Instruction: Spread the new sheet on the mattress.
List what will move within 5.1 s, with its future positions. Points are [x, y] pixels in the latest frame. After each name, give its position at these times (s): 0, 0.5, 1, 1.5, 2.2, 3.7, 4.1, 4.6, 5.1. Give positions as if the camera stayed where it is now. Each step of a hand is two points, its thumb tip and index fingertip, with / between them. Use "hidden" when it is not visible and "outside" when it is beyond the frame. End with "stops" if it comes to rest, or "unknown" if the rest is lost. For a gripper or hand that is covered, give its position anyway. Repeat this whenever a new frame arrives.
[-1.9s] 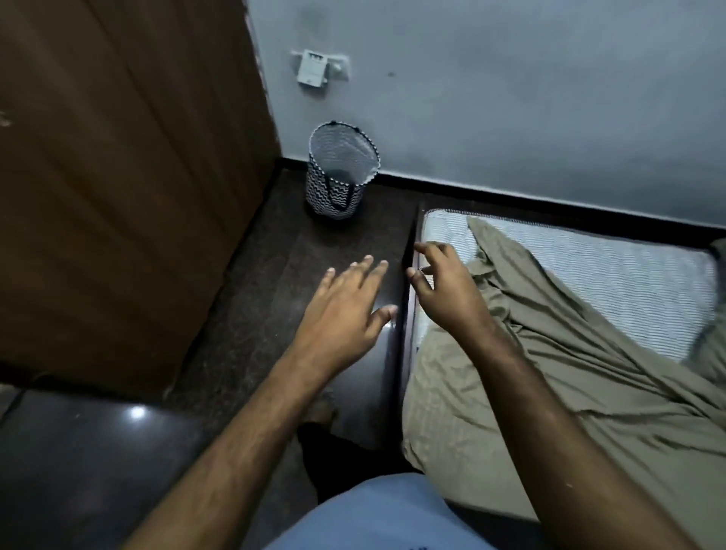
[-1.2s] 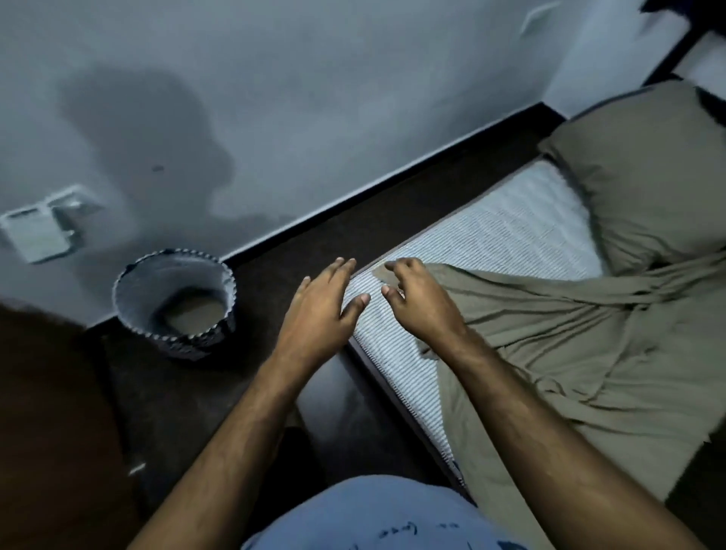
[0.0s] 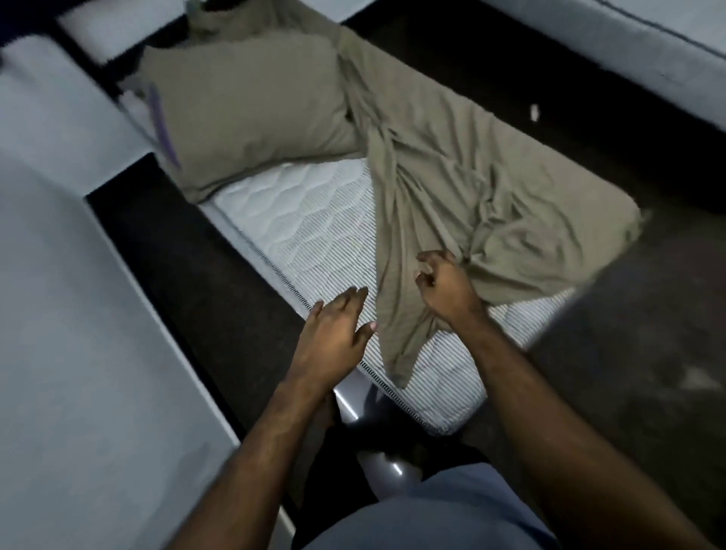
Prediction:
olive green bed sheet: [476, 198] [476, 198] [476, 198] [456, 253] [465, 241] [411, 285] [424, 294] [429, 289] [407, 300]
left hand: [374, 321]/[363, 285] [389, 289]/[389, 269] [412, 325]/[414, 300] [410, 322]/[413, 299] [410, 319]/[414, 299] [364, 418]/[359, 408] [386, 430]/[389, 396] [391, 393]/[400, 386] [359, 415]/[358, 407]
right hand: [418, 279]/[419, 263] [414, 302]/[420, 289] [437, 321]/[441, 299] [435, 319]/[442, 295] [433, 307]/[442, 297] [386, 417]/[408, 407] [397, 430]/[412, 427] [416, 448]/[424, 452] [401, 453]/[402, 449]

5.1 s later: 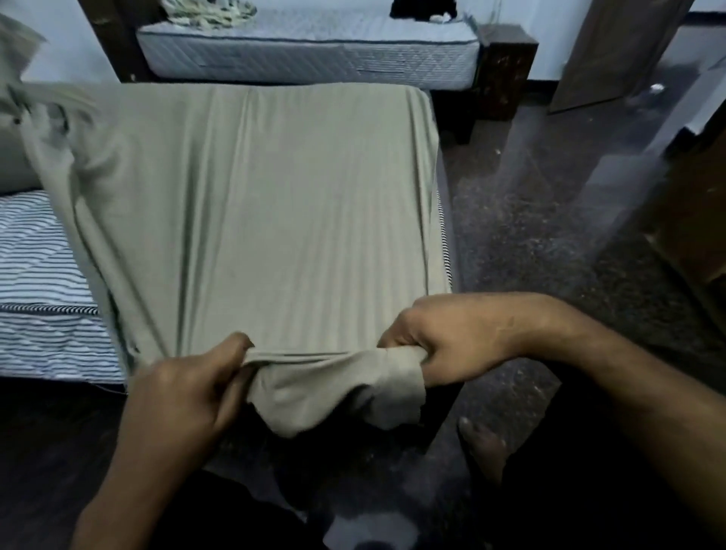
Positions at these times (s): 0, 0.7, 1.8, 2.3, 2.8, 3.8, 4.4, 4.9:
olive green bed sheet: [255, 210] [265, 220] [275, 280] [283, 271] [284, 272] [303, 240] [314, 238] [297, 240]
left hand: [256, 368]/[246, 356] [338, 358]/[320, 366] [349, 404]/[340, 416] [338, 377]/[333, 386] [333, 393]/[319, 406] [445, 312]/[447, 298] [436, 332]/[437, 307] [445, 327]/[459, 270]
right hand: [398, 374]/[393, 371] [381, 387]/[365, 371] [362, 425]/[370, 387] [375, 394]/[384, 406] [364, 382]/[375, 384] [464, 297]/[454, 325] [441, 343]/[434, 288] [450, 356]/[440, 311]

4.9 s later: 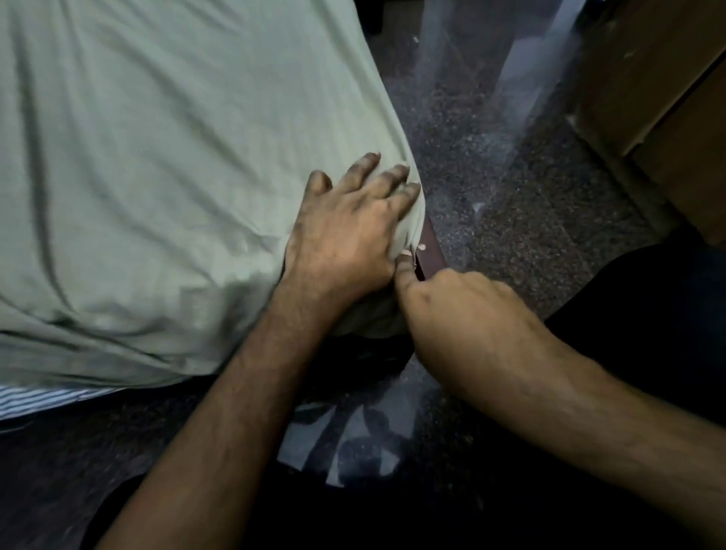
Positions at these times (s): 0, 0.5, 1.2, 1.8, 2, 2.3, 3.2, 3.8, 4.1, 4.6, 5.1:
olive green bed sheet: [176, 170] [105, 137] [98, 152] [120, 132] [89, 142] [37, 154] [43, 258] [63, 251] [81, 248] [75, 258] [107, 263]
left hand: [409, 251]/[413, 176] [390, 222]/[401, 180] [65, 270]/[65, 243] outside outside outside outside outside outside outside outside
right hand: [425, 287]/[402, 233] [382, 317]/[403, 259] [139, 309]/[140, 265] outside outside outside [92, 445]/[73, 442] [130, 422]/[52, 417] [92, 486]/[93, 464] [107, 443]/[53, 427] [126, 448]/[128, 443]

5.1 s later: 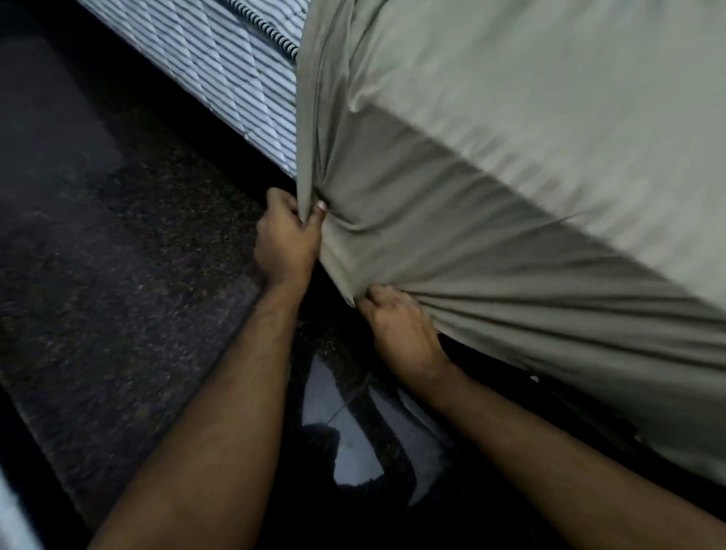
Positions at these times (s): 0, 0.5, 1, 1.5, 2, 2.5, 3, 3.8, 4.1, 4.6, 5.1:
olive green bed sheet: [522, 187] [520, 184] [521, 179] [531, 169] [559, 179] [599, 169] [578, 163] [682, 152] outside outside outside
left hand: [322, 204]/[299, 210] [309, 197]/[280, 203] [358, 249]/[352, 238] [379, 257]/[369, 255] [381, 254]/[362, 267] [398, 266]/[370, 274] [481, 312]/[457, 300] outside outside outside outside
right hand: [375, 318]/[369, 314] [387, 297]/[398, 261] [380, 284]/[396, 257] [386, 287]/[398, 257] [418, 318]/[430, 277] [431, 312]/[455, 302] [555, 449]/[574, 381] outside outside outside outside

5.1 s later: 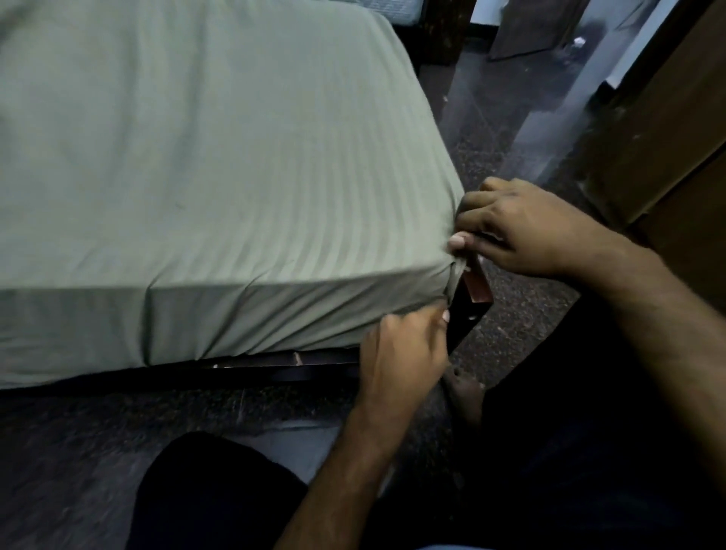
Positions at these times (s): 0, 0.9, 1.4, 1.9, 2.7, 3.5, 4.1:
olive green bed sheet: [216, 176] [218, 152] [200, 100] [217, 141] stops
left hand: [443, 313]/[438, 313] [213, 167]/[157, 156] [204, 168]/[128, 173] unknown
right hand: [447, 236]/[461, 243] [208, 144]/[219, 114] [213, 144]/[221, 128] outside unknown

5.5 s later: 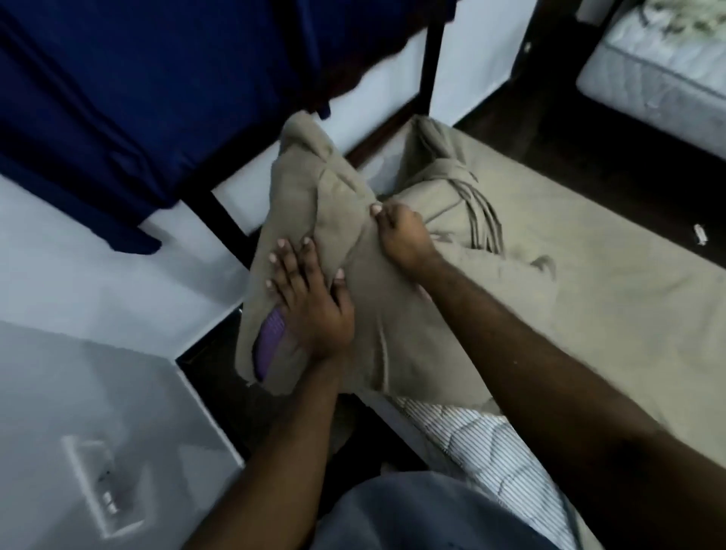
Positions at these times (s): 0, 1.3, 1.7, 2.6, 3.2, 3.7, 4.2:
pair of olive green pillows: [380, 295] [263, 174] [646, 267] outside outside outside outside
right hand: [376, 206]/[377, 227] outside unknown

